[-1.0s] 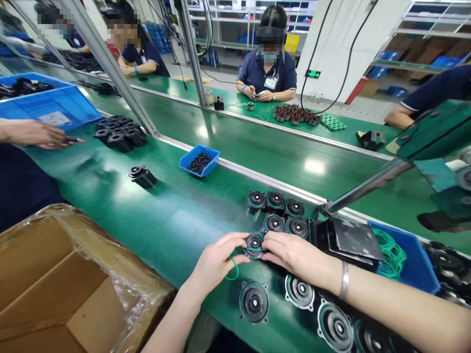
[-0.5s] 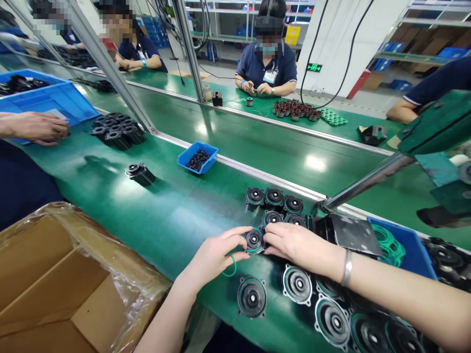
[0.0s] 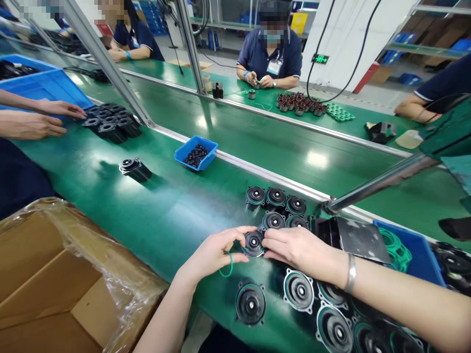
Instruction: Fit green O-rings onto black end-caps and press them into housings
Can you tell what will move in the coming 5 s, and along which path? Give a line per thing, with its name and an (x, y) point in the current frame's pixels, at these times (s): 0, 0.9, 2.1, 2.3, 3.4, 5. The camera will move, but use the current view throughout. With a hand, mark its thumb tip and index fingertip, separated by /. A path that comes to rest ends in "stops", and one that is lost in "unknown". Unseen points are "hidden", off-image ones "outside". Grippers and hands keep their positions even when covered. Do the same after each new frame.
green O-ring: (226, 264) (244, 247) (216, 263) (213, 260) (218, 264) hidden
black housing with round end-cap: (254, 242) hidden hidden hidden hidden (265, 238)
black housing with round end-cap: hidden hidden (213, 269) (212, 269) (217, 263) (274, 280)
black housing with round end-cap: (250, 303) (250, 303) (250, 303) (250, 303) (250, 303) (259, 307)
left hand: (248, 257)/(243, 250) (244, 234)/(255, 204) (220, 290)/(211, 239) (211, 277)/(210, 259) (208, 278)/(211, 279) (278, 324)/(280, 279)
right hand: (265, 256)/(268, 250) (242, 255)/(254, 260) (225, 268)/(229, 266) (221, 270)/(225, 267) (227, 275)/(233, 273) unknown

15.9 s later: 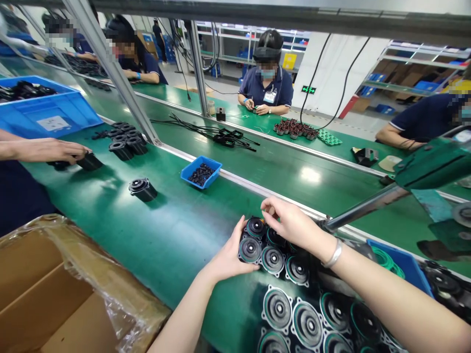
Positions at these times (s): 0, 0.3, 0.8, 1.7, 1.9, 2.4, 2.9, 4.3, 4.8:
small wooden-handled brush: (268, 217) (260, 221) (253, 210) (252, 228) (253, 229) (266, 240) (255, 228) (281, 217) (291, 218)
right hand: (264, 214)/(262, 212) (251, 218)/(260, 221) (246, 206)/(256, 209) (251, 229)/(251, 229) (251, 231)/(252, 230) (258, 242)/(263, 239) (244, 233)/(256, 232) (277, 221)/(281, 218) (285, 216)/(287, 214)

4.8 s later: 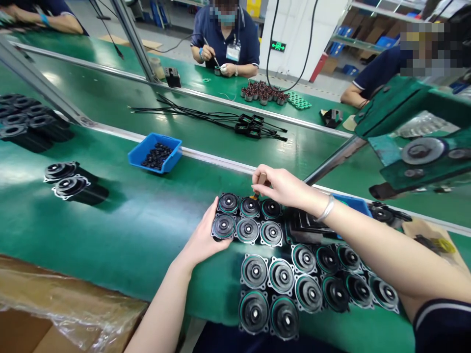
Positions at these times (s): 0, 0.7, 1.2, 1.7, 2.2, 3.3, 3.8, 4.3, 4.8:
small wooden-handled brush: (261, 188) (253, 191) (249, 214) (251, 213) (258, 210) (240, 243) (291, 208) (281, 191) (280, 189)
left hand: (230, 236)/(218, 198) (231, 238)/(219, 198) (232, 238)/(218, 197) (236, 243)/(218, 197) (238, 241)/(219, 197) (237, 243)/(220, 197) (238, 241)/(219, 197) (236, 237)/(219, 197) (235, 235)/(219, 196)
right hand: (254, 188)/(255, 185) (241, 194)/(252, 193) (248, 217)/(249, 218) (247, 220)/(250, 217) (253, 216)/(256, 212) (234, 248)/(238, 251) (288, 216)/(289, 219) (276, 198)/(279, 197) (279, 193)/(280, 191)

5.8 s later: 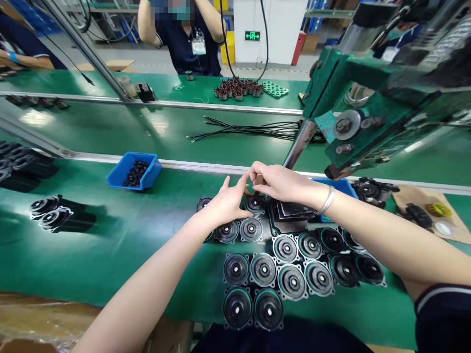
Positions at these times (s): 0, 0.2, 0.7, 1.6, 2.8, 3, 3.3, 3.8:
small wooden-handled brush: (253, 189) (253, 191) (254, 197) (260, 215) (257, 223) (246, 233) (255, 242) (258, 200)
left hand: (251, 214)/(255, 174) (250, 214)/(251, 173) (248, 213)/(245, 173) (248, 239)/(245, 190) (248, 241)/(245, 196) (245, 240)/(242, 194) (247, 241)/(246, 196) (224, 247)/(185, 208)
right hand: (257, 188)/(254, 183) (261, 192)/(258, 188) (247, 200)/(254, 197) (257, 220)/(258, 220) (246, 231)/(253, 226) (240, 239)/(244, 238) (258, 244)/(258, 246) (254, 257)/(255, 218)

